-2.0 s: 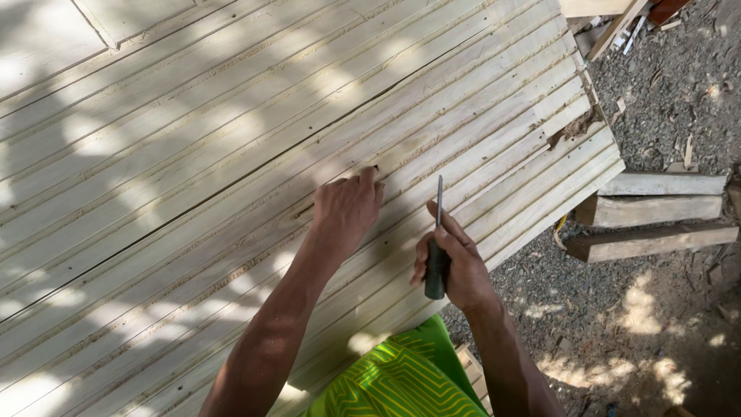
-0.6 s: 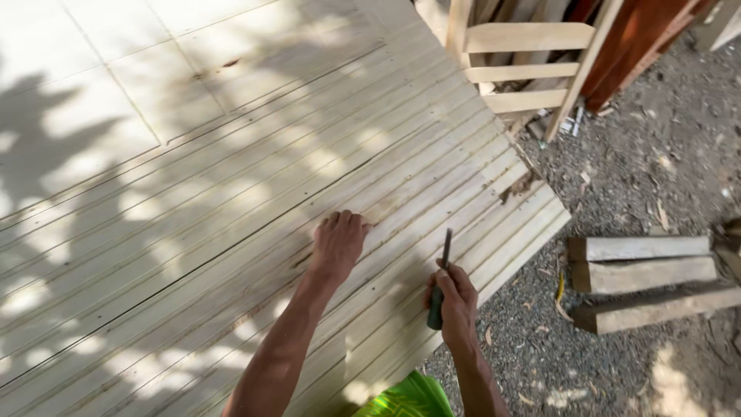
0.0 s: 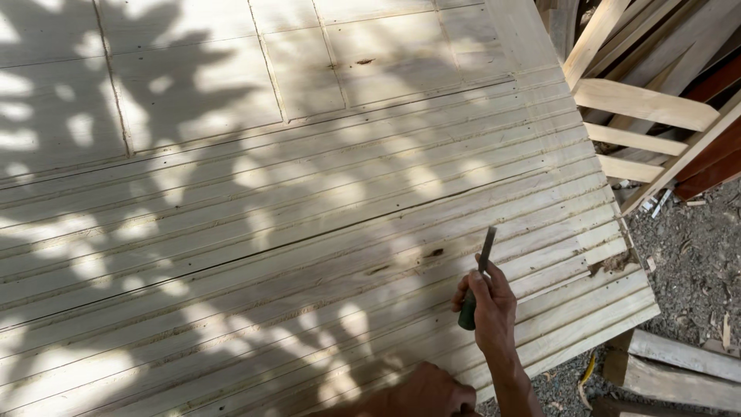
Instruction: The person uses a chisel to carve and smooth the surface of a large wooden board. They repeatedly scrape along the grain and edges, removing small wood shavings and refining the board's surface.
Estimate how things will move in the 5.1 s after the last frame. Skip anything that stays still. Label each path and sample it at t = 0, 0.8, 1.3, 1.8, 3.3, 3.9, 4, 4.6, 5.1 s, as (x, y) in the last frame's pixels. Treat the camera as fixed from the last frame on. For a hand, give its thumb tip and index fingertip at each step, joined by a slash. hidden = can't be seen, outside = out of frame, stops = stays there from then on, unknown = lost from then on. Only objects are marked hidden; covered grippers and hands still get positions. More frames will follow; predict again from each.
chisel with dark green handle: (478, 279) (598, 411) outside outside (656, 233) (638, 240) (642, 235) (656, 222) (641, 221)
left hand: (474, 400)/(457, 389) (440, 403)/(456, 368) (424, 386)/(441, 351) (365, 302)/(335, 264) (530, 169)/(488, 146) (511, 134)/(457, 137) (511, 132)/(457, 136) (511, 131)/(459, 135) (500, 135)/(452, 138)
right hand: (473, 275)/(474, 257) (607, 389)/(590, 396) outside outside (633, 226)/(637, 237) (616, 240)/(627, 253) (620, 236)/(632, 249) (628, 219)/(636, 231) (616, 220)/(624, 231)

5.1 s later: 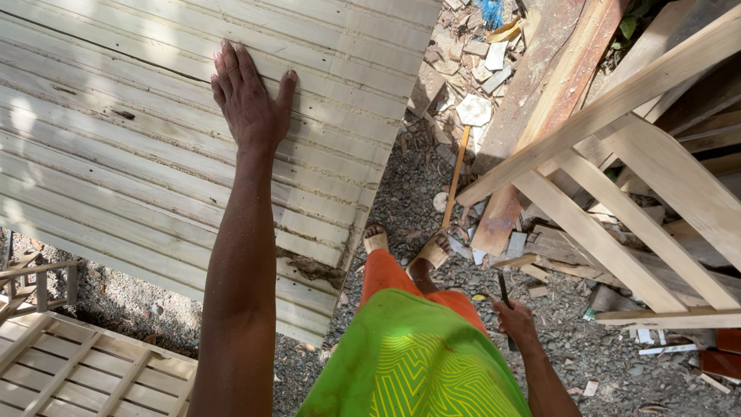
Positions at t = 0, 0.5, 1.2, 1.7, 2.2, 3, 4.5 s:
chisel with dark green handle: (506, 301) (504, 299) (503, 305) (497, 309) (497, 297) (400, 205) (433, 237)
right hand: (479, 280)/(483, 298) (477, 277)/(480, 296) (476, 282)/(479, 299) (469, 285)/(473, 303) (466, 274)/(469, 288) (365, 200)/(370, 206) (408, 227)/(411, 238)

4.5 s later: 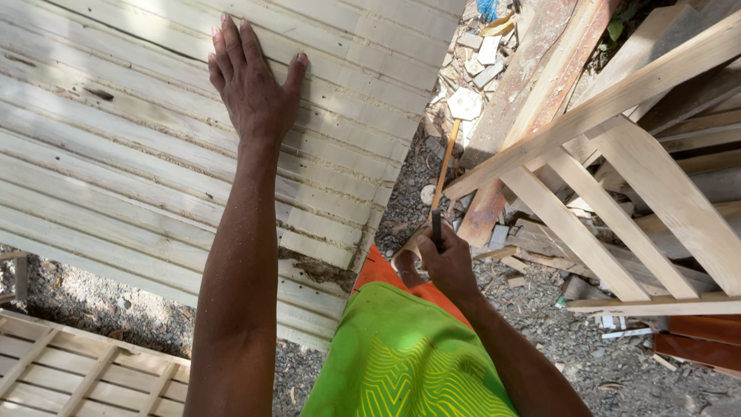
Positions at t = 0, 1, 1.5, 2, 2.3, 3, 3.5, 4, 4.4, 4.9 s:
chisel with dark green handle: (438, 235) (484, 282) (546, 156) outside outside outside outside outside outside outside
left hand: (311, 43)/outside (283, 55)/(243, 23) (303, 88)/(267, 60) (317, 83)/(279, 58) (398, 137)/(359, 120) (404, 107)/(351, 145) outside/(310, 33) outside outside outside
right hand: (412, 225)/(414, 235) (463, 277)/(469, 289) (529, 159)/(531, 164) outside outside outside outside outside outside outside

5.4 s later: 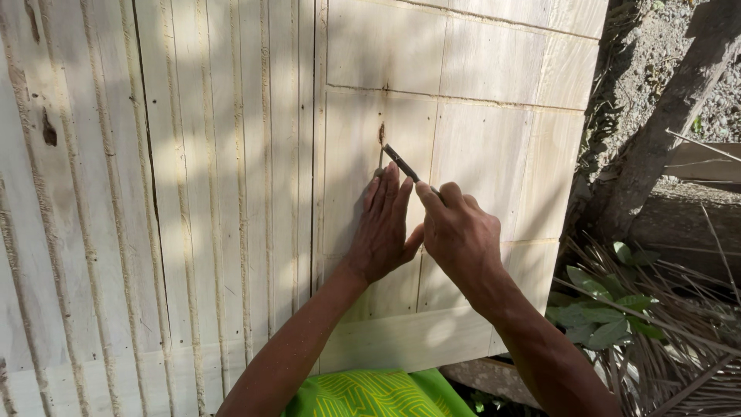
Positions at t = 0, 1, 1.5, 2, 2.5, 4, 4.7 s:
chisel with dark green handle: (417, 182) (404, 179) (416, 172) (413, 172) (413, 168) (412, 166) (403, 160)
left hand: (425, 227)/(406, 179) (420, 225)/(397, 177) (423, 225)/(409, 174) (422, 229)/(405, 173) (425, 218)/(405, 167) (436, 229)/(402, 168) (419, 206)/(401, 162)
right hand: (428, 207)/(421, 186) (416, 218)/(408, 187) (431, 204)/(424, 184) (423, 211)/(421, 185) (423, 200)/(420, 179) (428, 211)/(422, 178) (414, 189)/(411, 173)

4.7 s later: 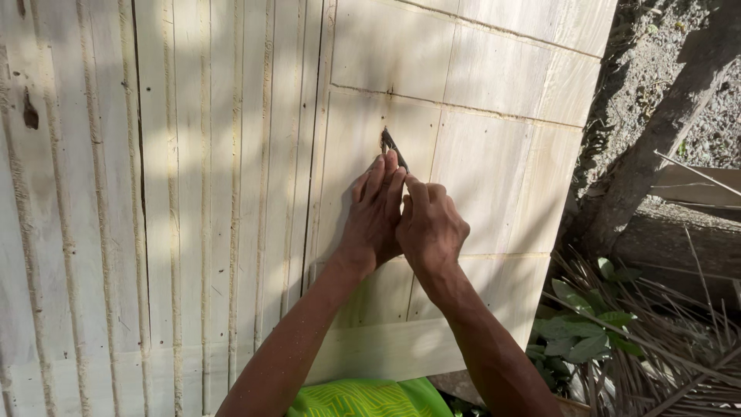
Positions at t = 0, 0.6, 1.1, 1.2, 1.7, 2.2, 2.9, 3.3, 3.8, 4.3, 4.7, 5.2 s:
chisel with dark green handle: (402, 166) (433, 197) (404, 212) (407, 202) (413, 192) (397, 194) (391, 186) (388, 184) (387, 180) (374, 171) (374, 186) (352, 194)
left hand: (414, 213)/(399, 168) (422, 229)/(411, 174) (401, 236)/(398, 185) (408, 237)/(402, 185) (412, 240)/(409, 186) (393, 228)/(395, 184) (409, 252)/(391, 185) (408, 252)/(392, 186) (401, 251)/(389, 182) (370, 215)/(371, 168) (376, 205)/(371, 163) (337, 169)/(336, 147)
right hand: (410, 195)/(409, 179) (431, 208)/(429, 189) (413, 222)/(404, 201) (416, 219)/(408, 198) (427, 208)/(417, 192) (409, 209)/(398, 192) (402, 209)/(393, 191) (399, 211)/(390, 193) (399, 207)/(390, 191) (378, 197)/(371, 180) (376, 190)/(373, 180) (350, 198)/(355, 185)

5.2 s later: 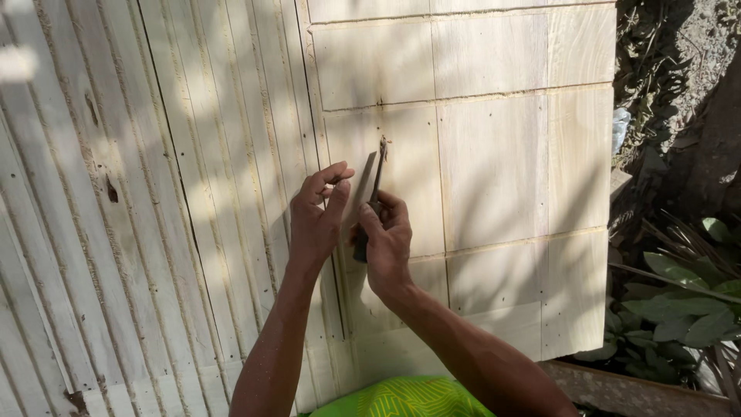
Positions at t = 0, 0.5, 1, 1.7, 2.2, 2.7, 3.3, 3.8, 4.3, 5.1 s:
chisel with dark green handle: (373, 204) (435, 222) (424, 182) (417, 165) (417, 172) (436, 175) (430, 145) (426, 170) (429, 168) (435, 157)
left hand: (347, 185)/(347, 164) (383, 152)/(376, 143) (354, 163)/(350, 160) (371, 152)/(373, 141) (380, 153)/(381, 138) (379, 154)/(378, 144) (532, 350)/(544, 345) (370, 156)/(371, 136) (375, 158)/(369, 151) (366, 167)/(378, 144)
right hand: (370, 208)/(375, 196) (426, 235)/(431, 218) (430, 199)/(428, 181) (426, 182)/(420, 161) (425, 193)/(423, 175) (446, 193)/(444, 176) (439, 165)/(437, 148) (436, 186)/(431, 169) (431, 186)/(431, 167) (451, 167)/(442, 155)

